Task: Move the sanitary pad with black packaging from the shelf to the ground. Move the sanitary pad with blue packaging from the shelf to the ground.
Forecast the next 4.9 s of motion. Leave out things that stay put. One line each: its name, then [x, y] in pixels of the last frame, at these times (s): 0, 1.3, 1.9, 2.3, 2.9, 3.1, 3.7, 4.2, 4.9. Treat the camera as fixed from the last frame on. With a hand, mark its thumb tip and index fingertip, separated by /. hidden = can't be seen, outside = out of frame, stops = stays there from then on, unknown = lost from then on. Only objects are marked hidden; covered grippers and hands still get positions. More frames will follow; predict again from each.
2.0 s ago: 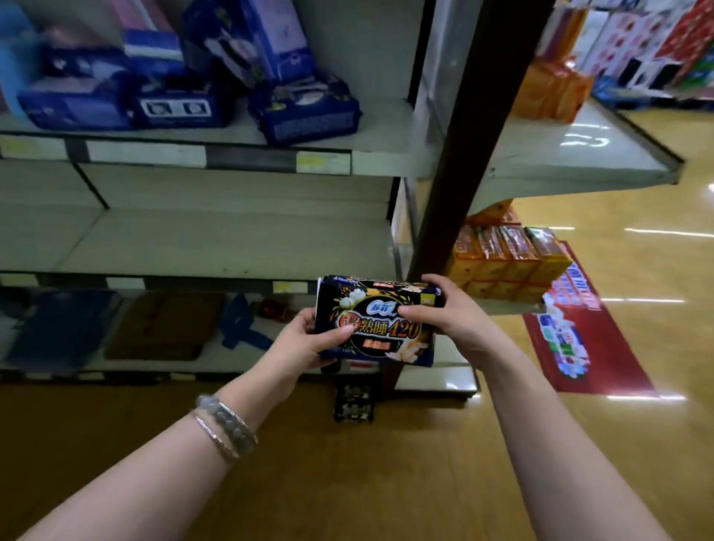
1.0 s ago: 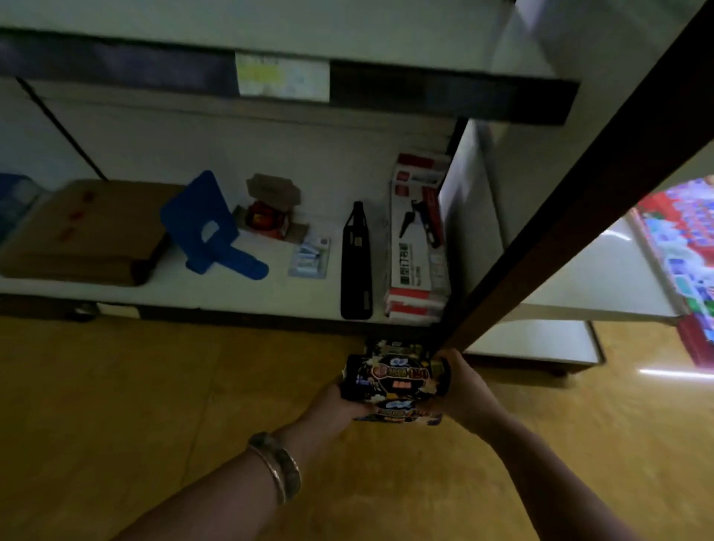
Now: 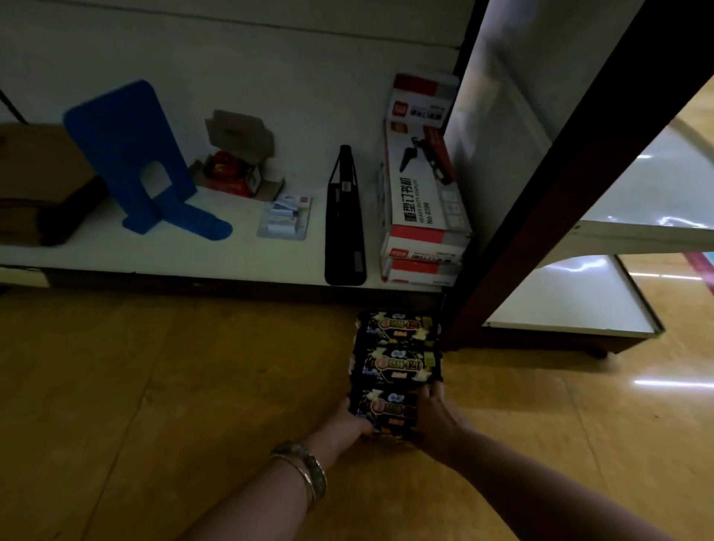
black sanitary pad pack: [388, 412] [392, 402] [399, 384] stops
left hand: [379, 427]/[367, 401] [367, 396]/[344, 370] [366, 135]/[322, 106] unknown
right hand: [401, 429]/[413, 371] [396, 403]/[419, 366] [478, 161]/[497, 91] unknown

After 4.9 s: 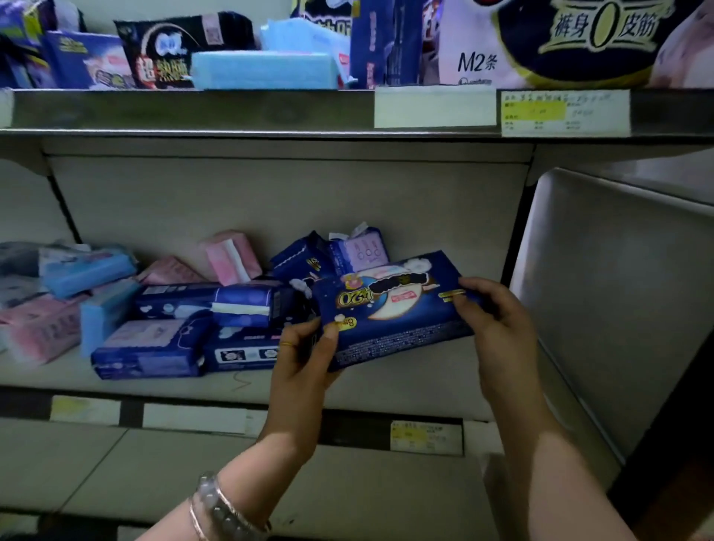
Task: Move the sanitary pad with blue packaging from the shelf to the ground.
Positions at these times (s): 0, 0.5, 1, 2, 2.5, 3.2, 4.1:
blue 420 sanitary pad pack: [390, 308] [244, 373] outside hidden outside outside outside
left hand: [325, 335]/[323, 333] [162, 439]/[112, 416] outside outside outside outside outside
right hand: [453, 297]/[455, 280] [344, 359]/[355, 340] outside/[181, 498] outside outside/[413, 534] outside/[369, 527] outside

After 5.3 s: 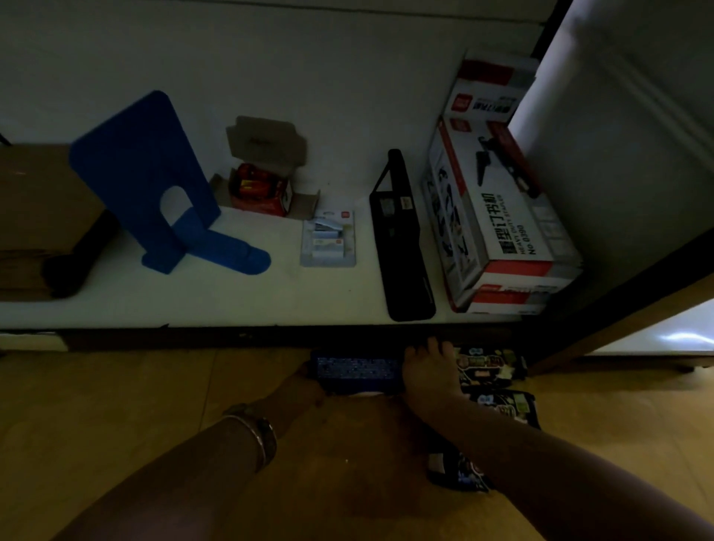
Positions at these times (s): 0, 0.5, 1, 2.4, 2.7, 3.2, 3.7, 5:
blue 420 sanitary pad pack: [359, 371] [366, 380] [375, 380] stops
right hand: [406, 376]/[412, 349] [403, 381]/[409, 340] [393, 342]/[402, 336] unknown

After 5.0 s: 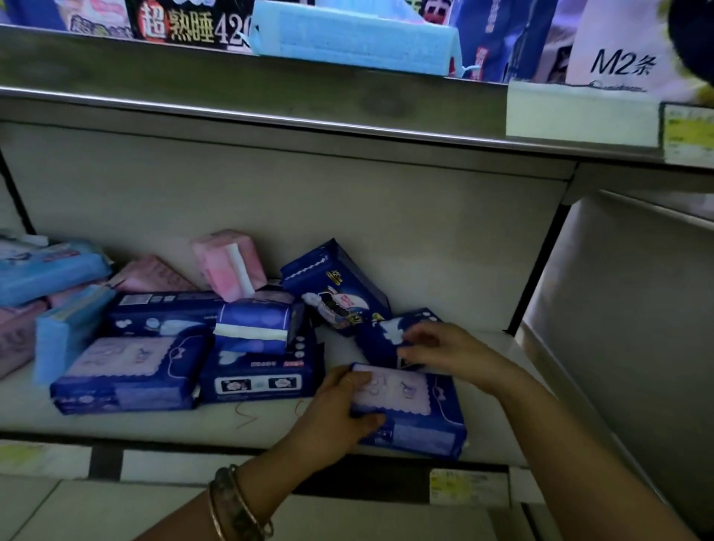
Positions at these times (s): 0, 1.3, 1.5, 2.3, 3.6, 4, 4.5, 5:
blue 420 sanitary pad pack: [335, 288] [411, 276] [467, 360] outside outside outside outside outside
blue pad pack with lilac panel: [404, 408] [390, 392] [383, 403] stops
left hand: [381, 406]/[369, 363] [373, 384]/[355, 332] [425, 416]/[372, 320] outside outside outside outside outside
right hand: [396, 355]/[396, 343] [416, 314]/[440, 259] [476, 404]/[472, 336] outside outside outside outside outside

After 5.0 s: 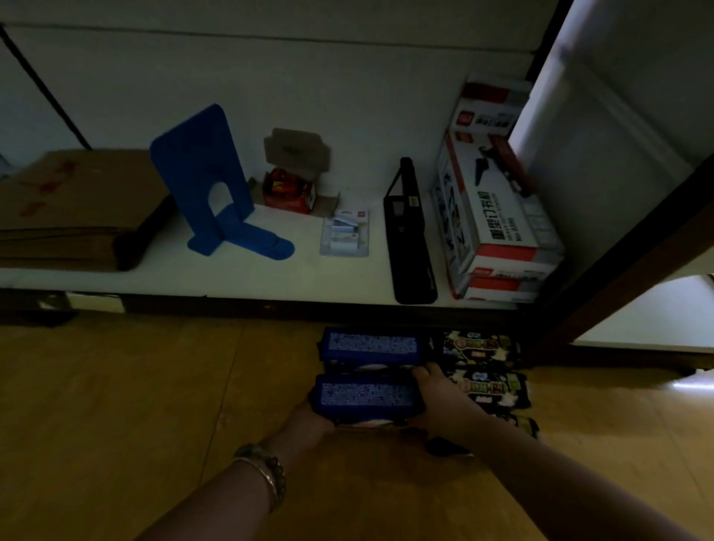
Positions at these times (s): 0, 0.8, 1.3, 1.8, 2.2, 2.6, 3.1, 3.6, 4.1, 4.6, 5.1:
blue 420 sanitary pad pack: [366, 398] [365, 389] [366, 389] [369, 378] [369, 378] [369, 378] [369, 378] hidden hidden hidden hidden
left hand: [336, 419]/[338, 418] [332, 410]/[328, 387] [325, 382]/[302, 354] [321, 333]/[322, 311] unknown
right hand: [401, 415]/[404, 364] [399, 401]/[403, 356] [397, 376]/[401, 346] [455, 280]/[439, 272] unknown

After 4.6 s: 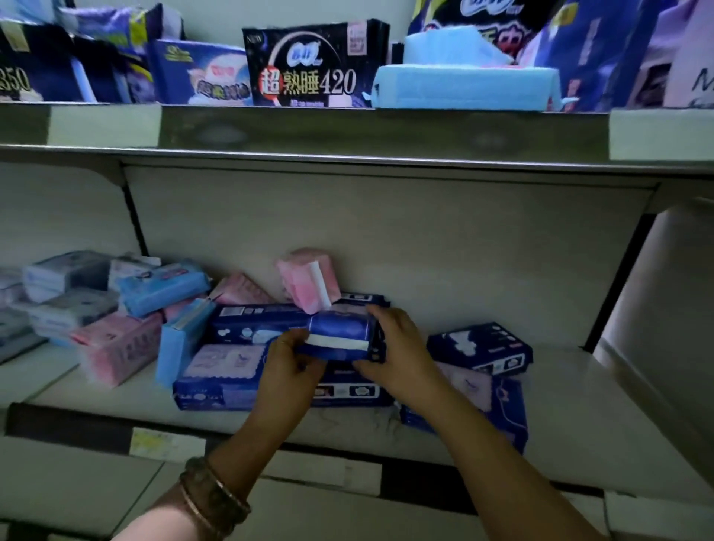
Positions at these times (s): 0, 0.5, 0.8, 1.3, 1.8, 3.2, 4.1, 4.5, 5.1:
blue 420 sanitary pad pack: [257, 323] [257, 323] [252, 323] [261, 320] [280, 296] [452, 348] outside hidden hidden
small blue pad pack with white strip: [341, 335] [384, 331] [392, 333] [390, 330] [386, 329] hidden hidden [363, 510] [363, 510]
left hand: [320, 360]/[311, 335] [327, 349]/[328, 327] [311, 338]/[305, 306] [313, 333]/[314, 299] [308, 315]/[329, 261] [413, 337]/[379, 300] outside/[344, 531] outside unknown
right hand: [352, 358]/[358, 303] [389, 375]/[389, 323] [389, 362]/[406, 309] [378, 350]/[398, 300] [372, 357]/[385, 319] [495, 382]/[486, 346] outside/[534, 440] outside unknown

